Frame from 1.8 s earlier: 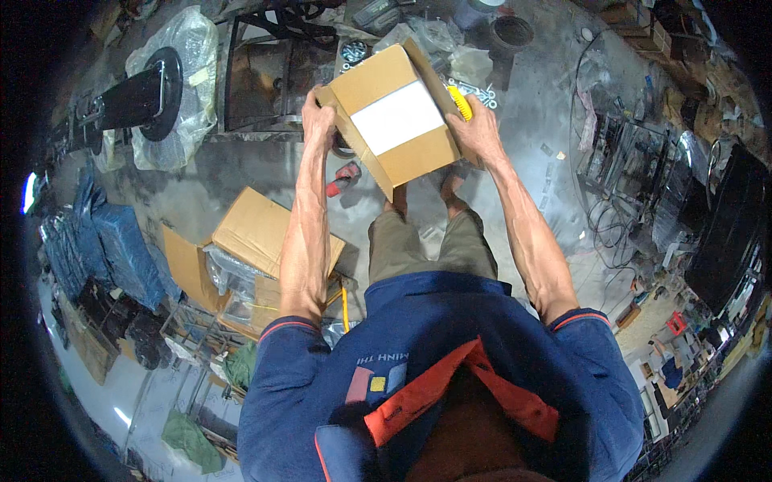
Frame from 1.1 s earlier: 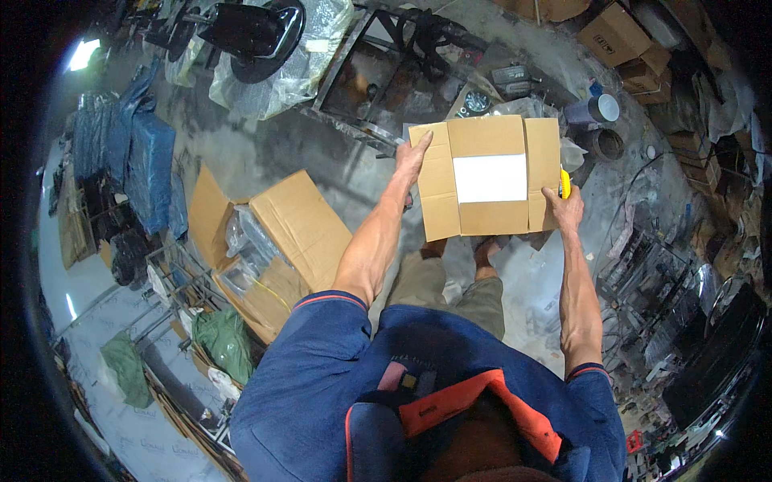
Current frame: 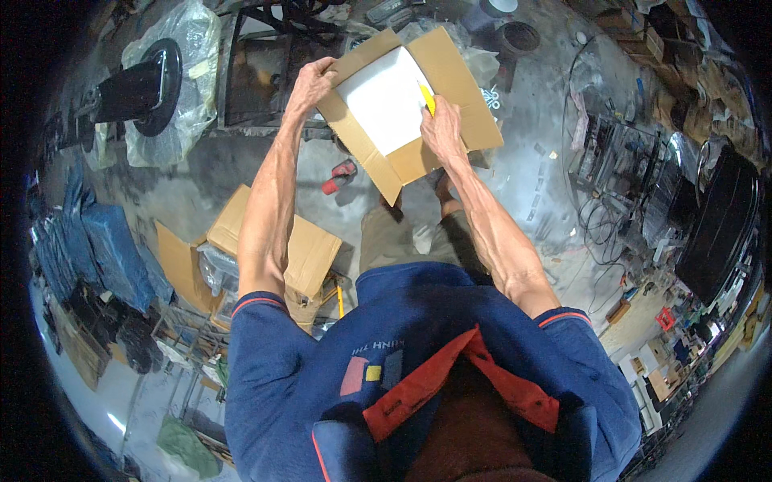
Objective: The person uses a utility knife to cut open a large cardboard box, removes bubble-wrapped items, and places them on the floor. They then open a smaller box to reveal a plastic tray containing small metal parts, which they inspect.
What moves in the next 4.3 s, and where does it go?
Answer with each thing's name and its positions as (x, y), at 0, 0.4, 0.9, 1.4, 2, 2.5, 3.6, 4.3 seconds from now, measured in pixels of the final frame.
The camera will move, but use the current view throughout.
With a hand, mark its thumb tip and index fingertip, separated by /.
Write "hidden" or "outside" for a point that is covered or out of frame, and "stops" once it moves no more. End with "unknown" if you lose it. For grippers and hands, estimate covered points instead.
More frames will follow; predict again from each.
yellow utility knife: (427, 98) (415, 86) (378, 162) (497, 184) (602, 174) (578, 209) (562, 204) (462, 164)
white foam sheet: (386, 100) (384, 101) (360, 124) (406, 139) (558, 132) (535, 190) (531, 196) (535, 73)
left hand: (334, 73)/(339, 67) (331, 66)/(333, 59) (331, 65)/(326, 59) (335, 70)/(322, 61) (365, 107)/(354, 85) (427, 167)/(421, 166) (418, 175)/(408, 179) (417, 194)/(409, 186)
right hand: (425, 112)/(433, 103) (413, 100)/(422, 94) (395, 168)/(385, 149) (486, 183)/(488, 166) (587, 169)/(591, 166) (560, 208)/(568, 202) (548, 209)/(552, 202) (433, 165)/(443, 168)

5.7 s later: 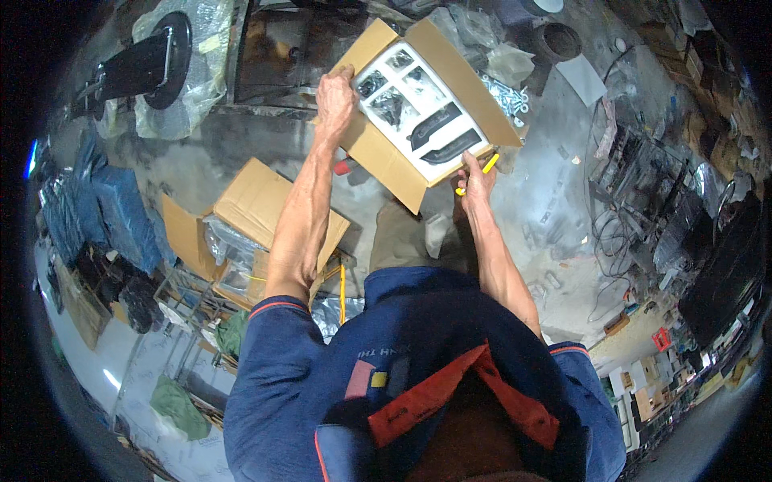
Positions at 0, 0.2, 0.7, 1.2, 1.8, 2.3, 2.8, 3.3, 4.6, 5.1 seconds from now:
yellow utility knife: (489, 165) (492, 159) (496, 154) (531, 146) hidden hidden (497, 84) (497, 84) hidden hidden
clear bag of small black parts: (372, 84) (372, 84) (372, 84) (372, 84) (372, 84) (372, 68) (366, 71) (362, 114) (391, 114) (389, 116)
clear bag of dark hardware: (391, 108) (391, 108) (391, 108) (391, 108) (391, 108) (391, 108) (391, 108) (389, 95) hidden (448, 136)
left hand: (349, 85)/(352, 69) (348, 93)/(349, 78) (343, 96)/(349, 81) (349, 73)/(353, 61) (393, 109)/(389, 94) (375, 75)/(365, 78) (359, 73)/(355, 76) (357, 110)/(356, 97) (380, 103)/(384, 99) (391, 100)/(392, 93)
right hand: (465, 157)/(478, 159) (461, 153)/(478, 155) (473, 154)/(481, 154) (520, 155)/(529, 147) (530, 111)/(533, 93) (467, 156)/(469, 144) (466, 141)/(468, 129) (382, 106)/(404, 104) (411, 109)/(412, 110) (416, 51)/(421, 46)

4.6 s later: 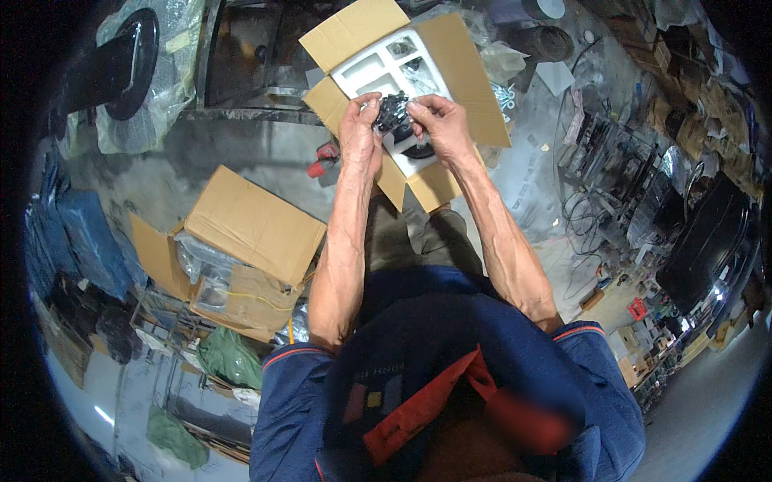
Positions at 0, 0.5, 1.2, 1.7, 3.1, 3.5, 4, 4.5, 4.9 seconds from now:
clear bag of small black parts: (392, 113) (382, 116) (392, 154) (455, 309) (446, 475) (451, 459) (457, 469) outside (393, 478)
clear bag of silver metal parts: (401, 47) (405, 47) (420, 83) (441, 127) (452, 253) (454, 259) (480, 251) (439, 261) (421, 241)
left hand: (375, 101)/(377, 96) (387, 98)/(384, 90) (413, 89)/(415, 86) (434, 116)/(419, 87) (407, 199)/(394, 168) (411, 184)/(408, 153) (416, 185)/(449, 154) (436, 175)/(436, 161) (429, 174)/(422, 146)
right hand: (409, 108)/(408, 108) (409, 46)/(412, 41) (435, 81)/(435, 72) (450, 126)/(448, 97) (476, 171)/(455, 157) (470, 202)/(450, 182) (498, 150)/(474, 146) (480, 171)/(467, 150) (468, 161)/(459, 143)

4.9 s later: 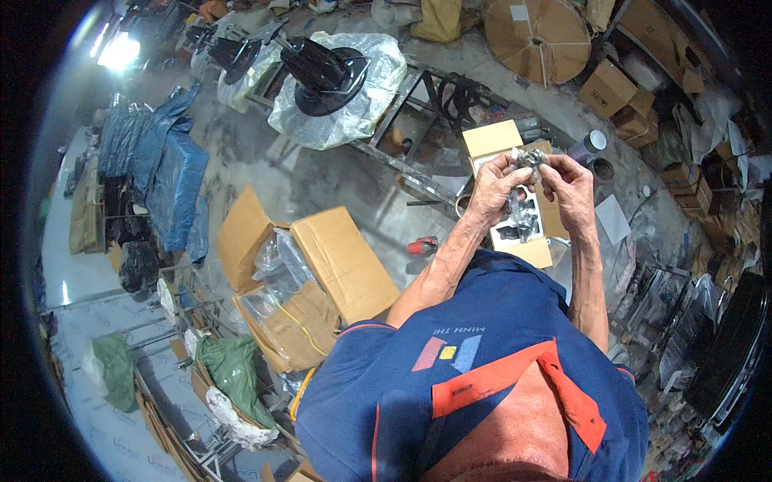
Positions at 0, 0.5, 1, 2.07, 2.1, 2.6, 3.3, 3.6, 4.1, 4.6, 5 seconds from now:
clear bag of small black parts: (514, 204) (500, 194) (493, 197) (472, 236) (472, 239) (492, 231) (495, 239) (496, 238) (493, 233) (486, 240) (473, 241)
clear bag of silver metal parts: (528, 160) (526, 162) (527, 161) (469, 220) (470, 224) (486, 219) (485, 227) (486, 221) (490, 216) (477, 227) (465, 229)
left hand: (528, 170)/(527, 164) (497, 147)/(522, 157) (472, 139)/(529, 141) (457, 206)/(472, 208) (459, 213)/(473, 214) (488, 236)/(489, 220) (497, 238)/(497, 229) (493, 223)/(497, 223) (477, 209)/(490, 213) (482, 243)/(485, 230) (474, 239)/(473, 230)
right hand: (542, 167)/(540, 164) (547, 165)/(539, 160) (548, 166)/(543, 157) (484, 228)/(484, 220) (485, 229)/(484, 222) (501, 245)/(501, 239) (513, 247)/(513, 245) (514, 242)/(513, 243) (515, 232)/(509, 235) (488, 252)/(495, 244) (515, 248)/(522, 249)

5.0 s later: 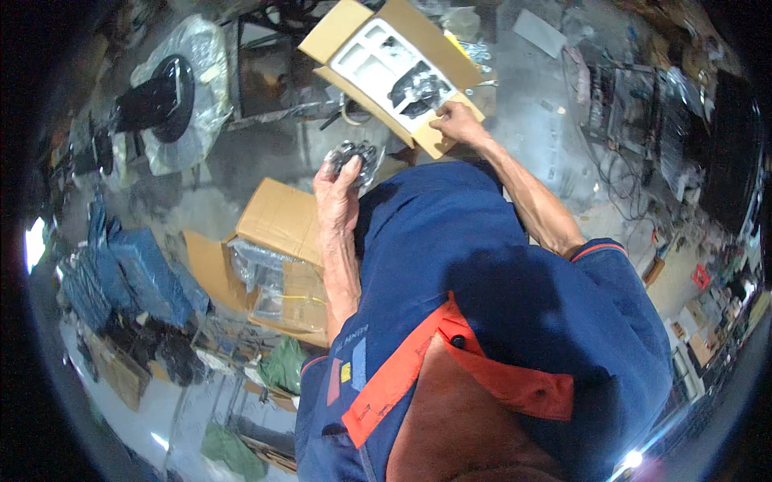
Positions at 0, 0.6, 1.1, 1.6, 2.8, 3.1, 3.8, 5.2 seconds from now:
clear bag of small black parts: (361, 163) (383, 128) (402, 116) (399, 119) (394, 121) (394, 121) (397, 122) (390, 129)
clear bag of silver metal parts: (343, 157) (364, 155) (363, 144) (363, 143) (362, 144) (360, 141) (344, 147) (341, 154)
left hand: (358, 161)/(354, 150) (356, 160)/(364, 134) (365, 148)/(371, 131) (372, 150)/(370, 129) (375, 148)/(368, 133) (377, 148)/(367, 133) (363, 142)/(362, 137) (363, 149)/(361, 136)
right hand: (429, 123)/(440, 118) (390, 140)/(384, 127) (404, 130)/(401, 115) (409, 133)/(404, 112) (411, 137)/(401, 120) (412, 139)/(401, 121) (414, 137)/(404, 121) (410, 144)/(400, 128)

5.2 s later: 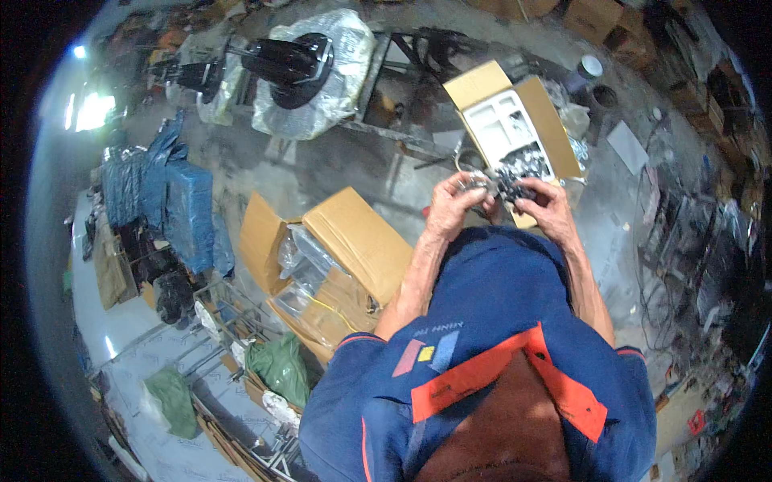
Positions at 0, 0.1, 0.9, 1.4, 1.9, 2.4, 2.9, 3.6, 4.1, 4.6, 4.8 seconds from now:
clear bag of small black parts: (509, 184) (510, 185) (505, 199) (521, 200) (524, 156) (523, 140) (523, 140) (523, 140) (523, 140) hidden hidden
clear bag of silver metal parts: (475, 184) (482, 182) (480, 185) (510, 186) (518, 145) (495, 122) (500, 114) (500, 114) (500, 114) hidden hidden
left hand: (482, 191)/(484, 180) (479, 187)/(481, 179) (484, 190)/(485, 177) (509, 196)/(510, 189) (519, 155)/(520, 149) (500, 131)/(495, 121) (508, 149)/(505, 141) (448, 301)/(448, 304) (455, 319)/(458, 320) (441, 334)/(445, 331) (422, 328)/(424, 324)
right hand: (519, 203)/(514, 187) (518, 203)/(514, 187) (516, 212)/(506, 194) (534, 206)/(531, 196) (560, 231)/(565, 216) (567, 246)/(575, 232) (568, 258)/(573, 244) (666, 443)/(654, 420) outside/(637, 471) outside/(461, 464) (411, 328)/(413, 317)

